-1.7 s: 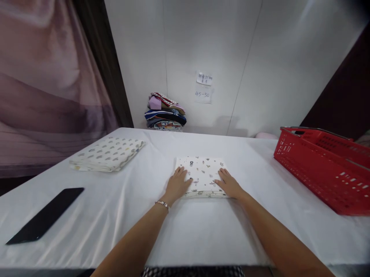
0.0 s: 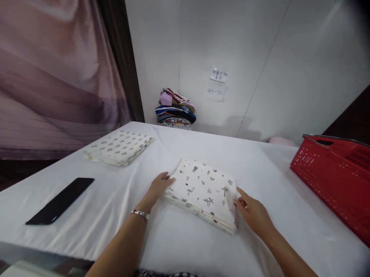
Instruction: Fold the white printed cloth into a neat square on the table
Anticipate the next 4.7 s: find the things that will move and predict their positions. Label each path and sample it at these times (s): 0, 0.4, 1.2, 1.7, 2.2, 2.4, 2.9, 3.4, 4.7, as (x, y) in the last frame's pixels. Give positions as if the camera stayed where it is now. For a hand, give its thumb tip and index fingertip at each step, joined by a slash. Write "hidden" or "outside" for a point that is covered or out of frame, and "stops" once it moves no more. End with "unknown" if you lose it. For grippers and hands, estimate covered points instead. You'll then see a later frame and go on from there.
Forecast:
white printed folded cloth: (204, 193) (201, 193) (203, 193) (202, 191) (190, 133) (192, 137) (193, 171) stops
left hand: (173, 178)/(168, 173) (172, 179)/(169, 174) (173, 183)/(169, 175) (173, 185)/(177, 180) (171, 126)/(169, 125) (176, 153)/(179, 148) (178, 196)/(187, 193) (171, 175)/(172, 174) (174, 152)/(172, 154)
right hand: (235, 202)/(234, 189) (208, 184)/(207, 173) (192, 167)/(193, 164) (193, 165)/(191, 162) (206, 121)/(205, 115) (213, 140)/(211, 132) (221, 184)/(213, 178) (210, 192)/(205, 181) (174, 200)/(168, 191)

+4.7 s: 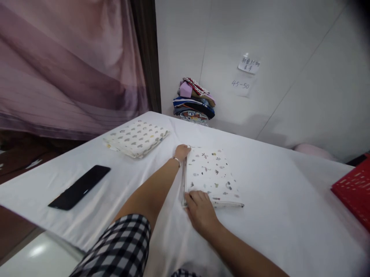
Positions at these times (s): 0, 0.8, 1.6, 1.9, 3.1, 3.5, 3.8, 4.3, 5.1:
white printed folded cloth: (211, 176) (211, 176) (211, 176) (211, 176) (209, 179) (214, 184) (228, 194) (233, 191) (231, 199)
left hand: (190, 150)/(188, 152) (186, 172)/(183, 175) (185, 201)/(182, 208) (187, 201)/(183, 209) (185, 200)/(182, 203) (197, 209)/(194, 202) (223, 229)/(221, 231) (202, 172)/(202, 164) (215, 192)/(211, 184)
right hand: (188, 207)/(182, 196) (192, 204)/(187, 200) (192, 201)/(188, 201) (193, 204)/(188, 202) (235, 189)/(233, 181) (239, 190)/(240, 177) (258, 194)/(255, 183) (229, 234)/(226, 210) (254, 220)/(246, 205)

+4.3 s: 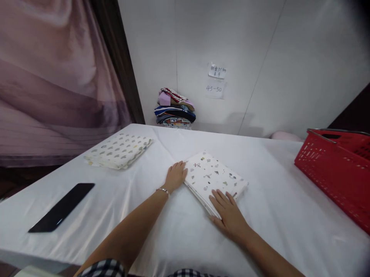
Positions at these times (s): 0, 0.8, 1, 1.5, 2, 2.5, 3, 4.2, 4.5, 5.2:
white printed folded cloth: (214, 180) (211, 187) (212, 188) (212, 188) (212, 188) (212, 188) (213, 191) (208, 181) stops
left hand: (186, 170)/(186, 163) (196, 183)/(193, 177) (202, 177)/(199, 166) (198, 177)/(196, 168) (180, 204)/(183, 191) (177, 205)/(192, 199) (174, 202)/(190, 188) (189, 152)/(189, 153) unknown
right hand: (212, 217)/(209, 198) (229, 199)/(223, 189) (218, 179)/(222, 169) (224, 180)/(226, 173) (252, 227)/(243, 211) (250, 215)/(235, 200) (259, 212)/(242, 192) (233, 162)/(234, 153) (226, 192)/(217, 182) (234, 167)/(232, 167)

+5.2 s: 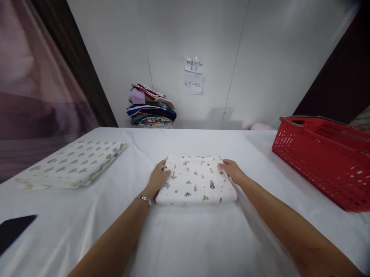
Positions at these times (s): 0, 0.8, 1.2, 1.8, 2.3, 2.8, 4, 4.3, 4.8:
white printed folded cloth: (195, 181) (195, 180) (196, 181) (196, 180) (196, 183) (199, 200) (199, 200) (198, 199) (194, 201)
left hand: (168, 171)/(165, 160) (174, 157)/(173, 158) (176, 156)/(175, 157) (180, 155)/(179, 158) (181, 158)/(179, 162) (188, 175)/(192, 168) (195, 183)/(192, 171) (175, 174)/(173, 168) (168, 175)/(167, 175)
right hand: (219, 163)/(218, 162) (219, 157)/(219, 160) (217, 157)/(217, 156) (212, 155)/(211, 157) (211, 158)/(210, 161) (208, 171)/(201, 165) (206, 180)/(207, 170) (223, 186)/(225, 173) (226, 194)/(226, 178)

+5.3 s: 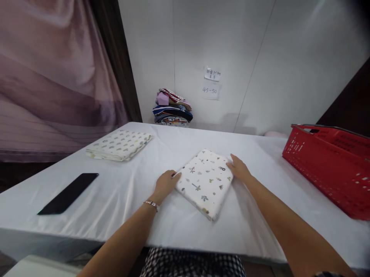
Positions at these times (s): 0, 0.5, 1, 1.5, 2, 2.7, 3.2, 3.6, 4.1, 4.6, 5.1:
left hand: (179, 174)/(177, 178) (183, 179)/(180, 186) (186, 182)/(182, 190) stops
right hand: (227, 163)/(229, 155) (222, 167)/(223, 161) (207, 161)/(207, 155) (202, 153)/(202, 151) (201, 152)/(200, 151) (201, 153)/(199, 152) (202, 152)/(200, 151) (200, 151)/(197, 149) (199, 157)/(199, 151) (194, 162)/(194, 157) (188, 170)/(189, 163)

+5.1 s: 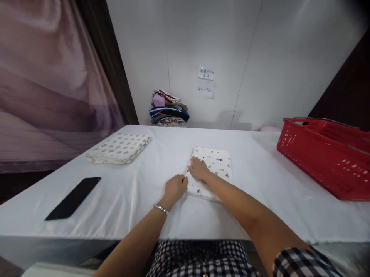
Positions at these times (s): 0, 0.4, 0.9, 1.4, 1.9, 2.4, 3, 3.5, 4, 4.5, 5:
left hand: (186, 178)/(185, 185) (188, 173)/(187, 174) (196, 168)/(198, 164) (191, 169)/(192, 165) (191, 184)/(197, 181) (192, 198)/(193, 196) (196, 198)/(193, 197) (194, 193)/(194, 196) (193, 186)/(194, 188) (197, 185)/(193, 186) (197, 185)/(192, 189)
right hand: (188, 168)/(189, 161) (191, 184)/(189, 172) (207, 209)/(202, 193) (230, 180)/(228, 168) (238, 191)/(233, 184) (224, 197)/(218, 192) (202, 196)/(197, 195) (200, 198)/(195, 193) (202, 198)/(195, 195) (204, 200)/(195, 196) (208, 197)/(201, 194)

